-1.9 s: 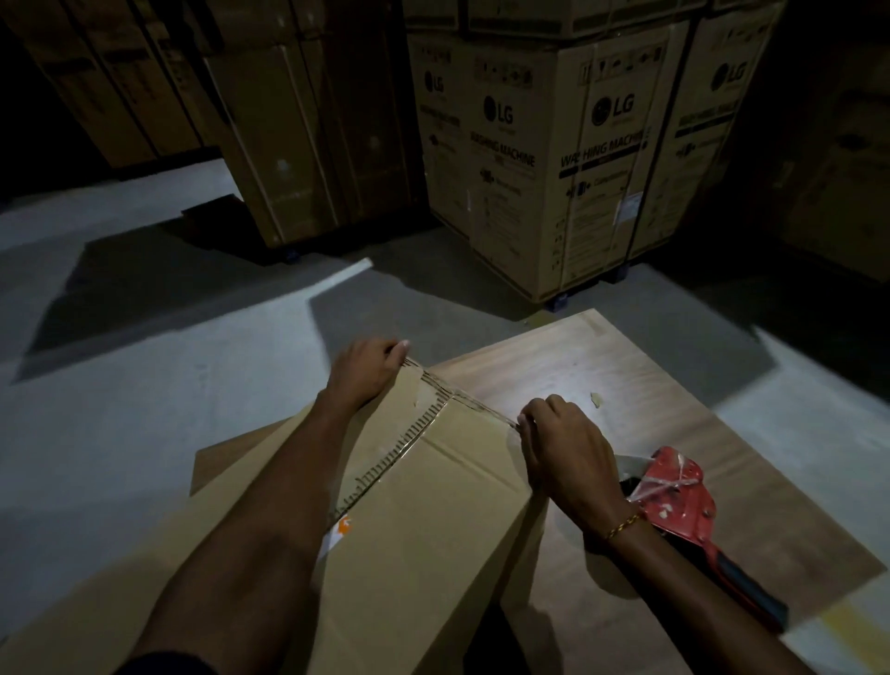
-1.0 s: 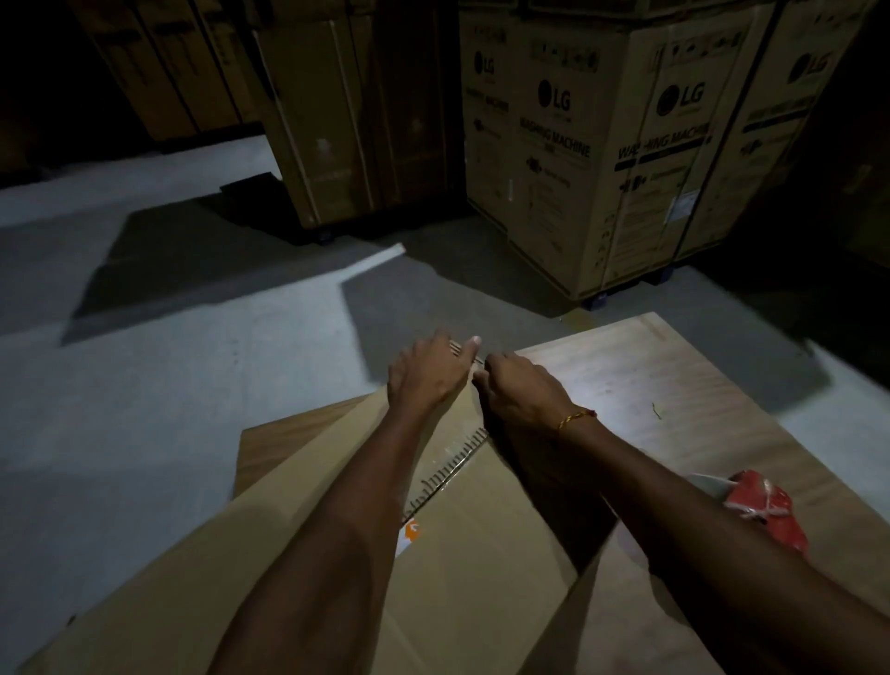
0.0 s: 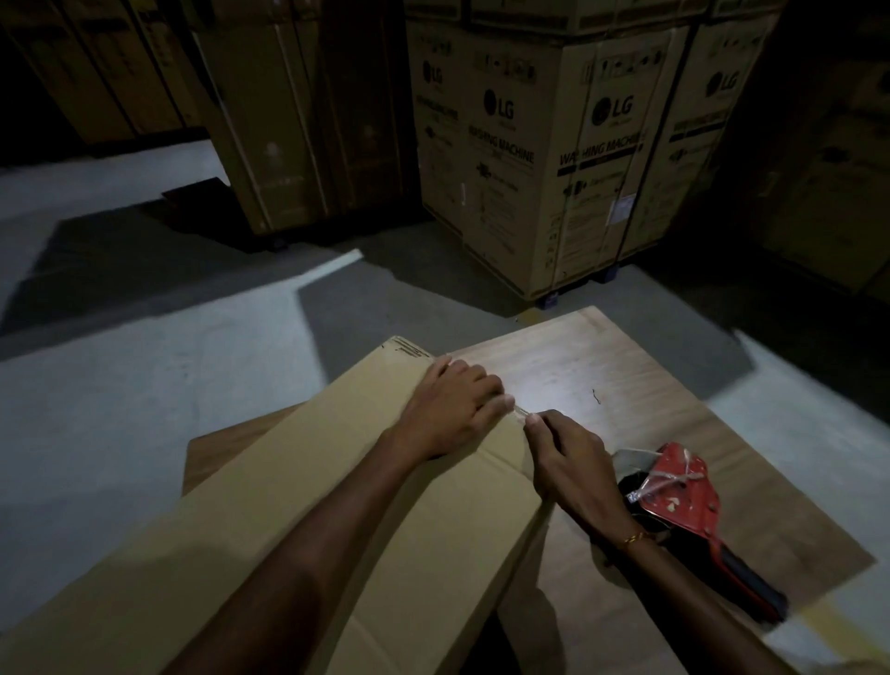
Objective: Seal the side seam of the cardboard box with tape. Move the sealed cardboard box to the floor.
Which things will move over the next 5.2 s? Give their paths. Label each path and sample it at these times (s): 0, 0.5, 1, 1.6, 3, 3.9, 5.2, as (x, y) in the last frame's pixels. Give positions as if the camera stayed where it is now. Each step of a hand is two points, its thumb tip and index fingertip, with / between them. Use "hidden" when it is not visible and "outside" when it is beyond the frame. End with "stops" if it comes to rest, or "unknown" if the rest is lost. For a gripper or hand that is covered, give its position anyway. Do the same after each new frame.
cardboard box with orange-and-white sticker: (348, 536) (335, 520) (349, 524) (345, 486) outside outside outside
left hand: (508, 393)/(498, 403) (386, 349)/(375, 322) (353, 416)/(358, 379) (250, 539)/(190, 506) outside unknown
right hand: (533, 414)/(528, 440) (493, 369)/(497, 403) (431, 367)/(440, 343) (337, 663)/(355, 600) outside unknown

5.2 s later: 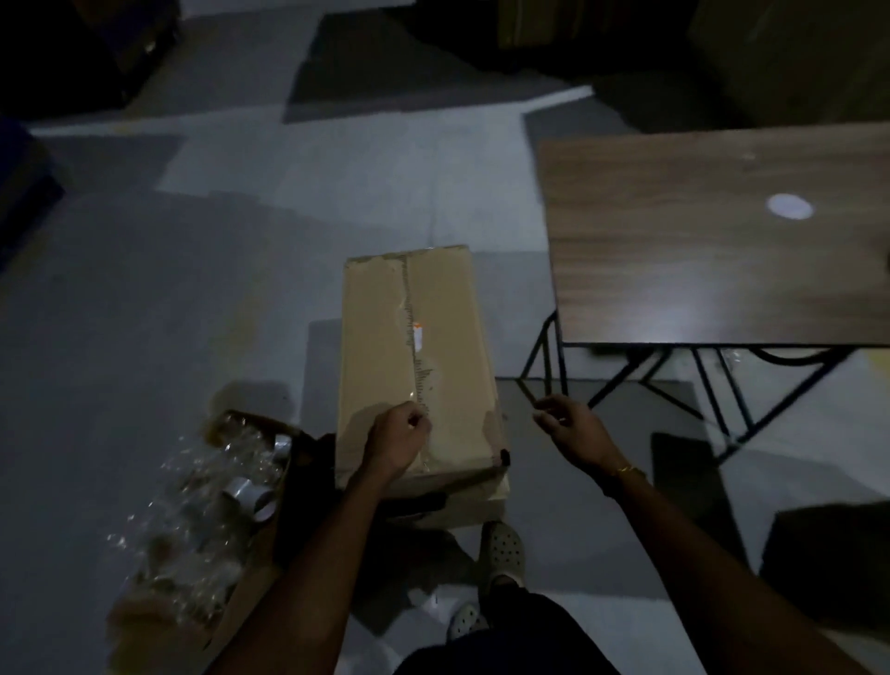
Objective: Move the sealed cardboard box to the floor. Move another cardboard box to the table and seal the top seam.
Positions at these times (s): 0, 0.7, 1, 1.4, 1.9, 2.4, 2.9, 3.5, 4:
cardboard box with orange-and-white sticker: (417, 369) (362, 338) stops
left hand: (424, 422)/(425, 425) outside outside outside outside outside outside outside outside
right hand: (535, 414)/(536, 408) outside outside outside outside outside outside outside outside

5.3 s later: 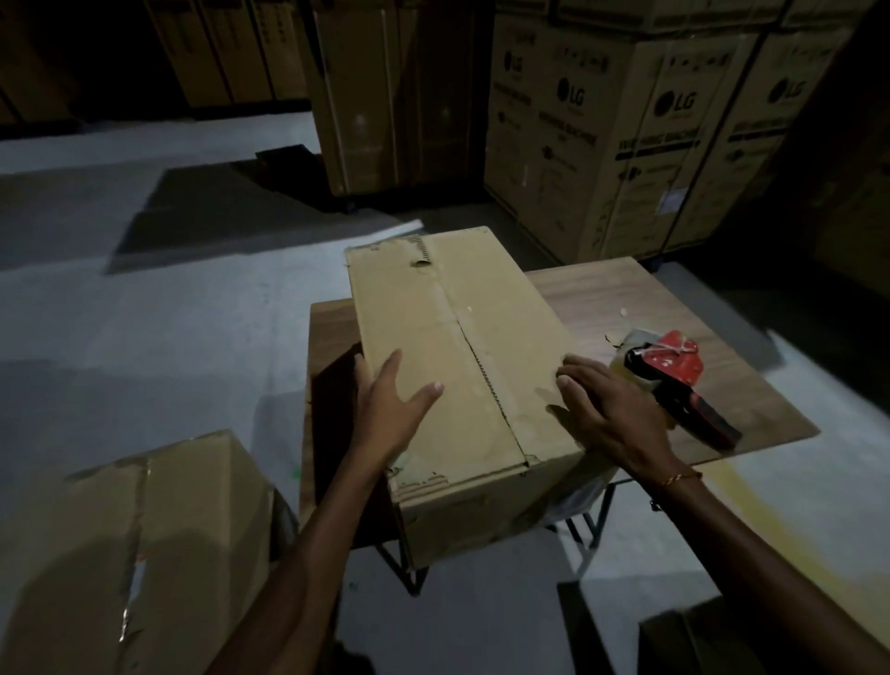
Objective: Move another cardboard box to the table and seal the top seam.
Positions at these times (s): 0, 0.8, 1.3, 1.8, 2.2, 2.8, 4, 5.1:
cardboard box with torn flap and barcode label: (466, 376) (445, 360) (403, 370) (403, 370) (403, 370) (403, 370) (560, 365) (578, 331)
red and black tape dispenser: (667, 373) (667, 373) (660, 373) (663, 368) (703, 318) (629, 209) (504, 212) (545, 218)
left hand: (439, 381)/(397, 350) (590, 372)/(572, 335) (655, 369)/(615, 331) (661, 325)/(619, 313) (669, 303)/(636, 291) (539, 248)/(526, 251) (431, 267)/(413, 261) (474, 261)/(480, 263)
right hand: (565, 379)/(558, 374) (617, 326)/(601, 334) (680, 408)/(690, 388) (693, 384)/(706, 351) (705, 339)/(729, 327) (630, 232)/(641, 225) (503, 230)/(523, 213) (548, 235)/(569, 220)

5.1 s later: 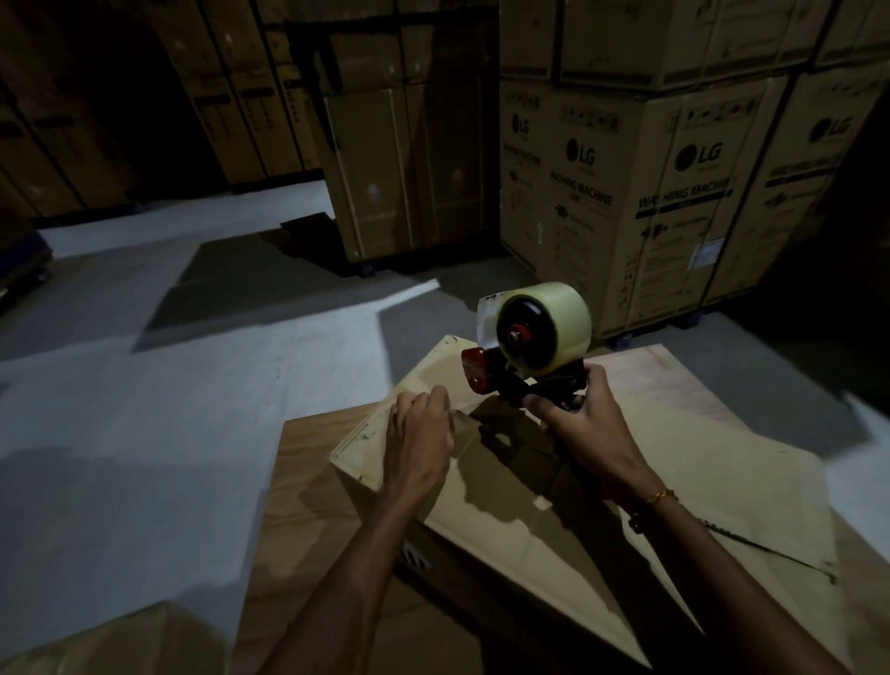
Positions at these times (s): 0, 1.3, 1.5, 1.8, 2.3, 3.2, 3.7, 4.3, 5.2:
cardboard box with torn flap and barcode label: (584, 508) (579, 503) (574, 503) (567, 494) stops
red and black tape dispenser: (530, 355) (520, 353) (515, 357) (510, 354) (480, 333) (488, 322) (489, 356) (486, 382) (483, 391)
left hand: (440, 414)/(447, 418) (456, 422)/(462, 411) (465, 431)/(467, 423) (396, 381)/(406, 389) (406, 341)/(439, 352) (437, 377)/(444, 368) (389, 362)/(393, 377) (394, 375)/(397, 393) (401, 381)/(398, 398)
right hand: (527, 396)/(558, 367) (518, 395)/(546, 367) (512, 398)/(540, 372) (508, 397)/(537, 366) (482, 377)/(506, 346) (498, 368)/(522, 332) (503, 403)/(530, 359) (500, 425)/(522, 378) (496, 430)/(519, 381)

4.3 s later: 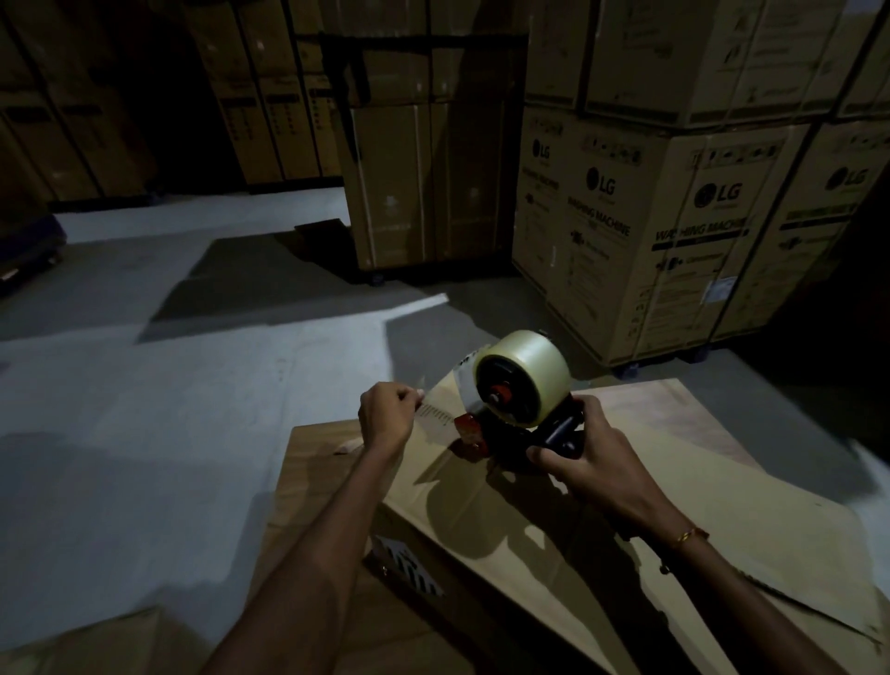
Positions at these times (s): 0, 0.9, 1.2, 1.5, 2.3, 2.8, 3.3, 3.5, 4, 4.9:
cardboard box with torn flap and barcode label: (598, 529) (598, 529) (594, 524) (591, 523) (599, 527) (602, 530) (607, 535) (614, 536) (633, 546) (596, 513)
red and black tape dispenser: (517, 408) (514, 416) (515, 416) (515, 415) (514, 414) (509, 409) (502, 405) (509, 411) (570, 446) (537, 417)
left hand: (417, 391)/(419, 410) (423, 397)/(419, 415) (424, 405)/(415, 416) (417, 407)/(419, 418) (435, 391)/(418, 423) (450, 426)/(426, 391) (440, 424)/(427, 417) (448, 417)/(426, 416) (465, 408)/(431, 382) (480, 434)/(462, 388)
right hand: (530, 453)/(555, 406) (526, 458)/(551, 409) (527, 461)/(552, 410) (528, 463)/(551, 410) (548, 475)/(562, 422) (556, 469)/(529, 414) (561, 461)/(524, 414) (567, 468)/(531, 417) (638, 512)/(606, 461) (591, 465)/(562, 418)

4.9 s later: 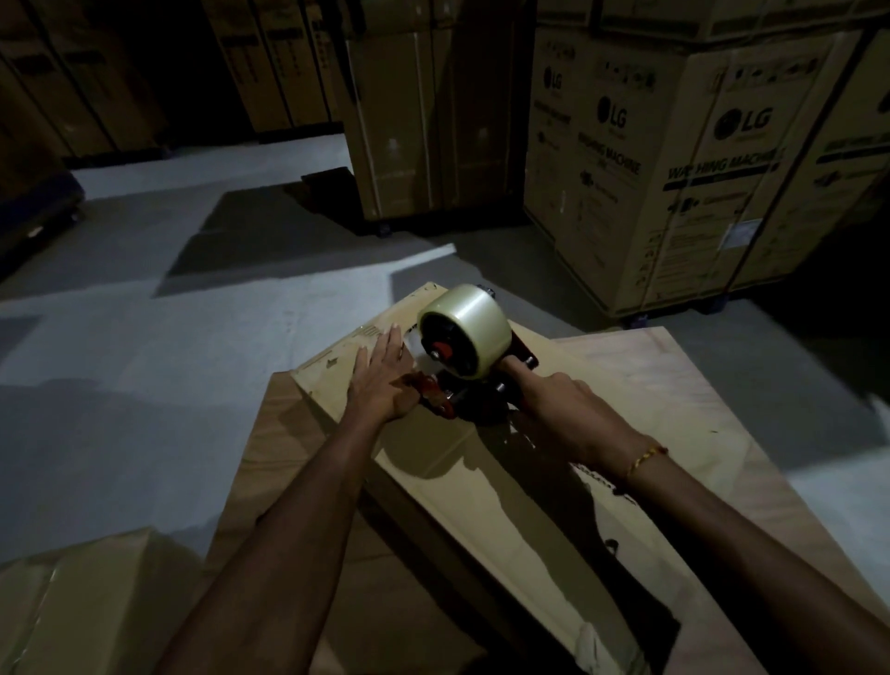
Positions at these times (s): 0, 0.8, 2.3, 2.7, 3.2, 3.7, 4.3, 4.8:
cardboard box with torn flap and barcode label: (508, 452) (516, 467) (495, 427) (494, 422) (496, 421) (494, 436) (507, 443) (504, 442)
red and black tape dispenser: (466, 359) (549, 406) (533, 312) (540, 338) (535, 369) (528, 376) (608, 424) (604, 421)
left hand: (427, 378)/(412, 332) (471, 396)/(444, 356) (421, 328)/(396, 311) (426, 333)/(396, 311) (429, 336)/(396, 310) (476, 396)/(461, 347) (490, 381)/(459, 345) (522, 434)/(502, 378)
right hand: (519, 407)/(489, 360) (604, 469)/(576, 422) (568, 390)/(559, 346) (578, 414)/(565, 365) (578, 439)/(562, 392) (580, 440)/(557, 385) (652, 513)/(632, 447) (648, 505)/(627, 439)

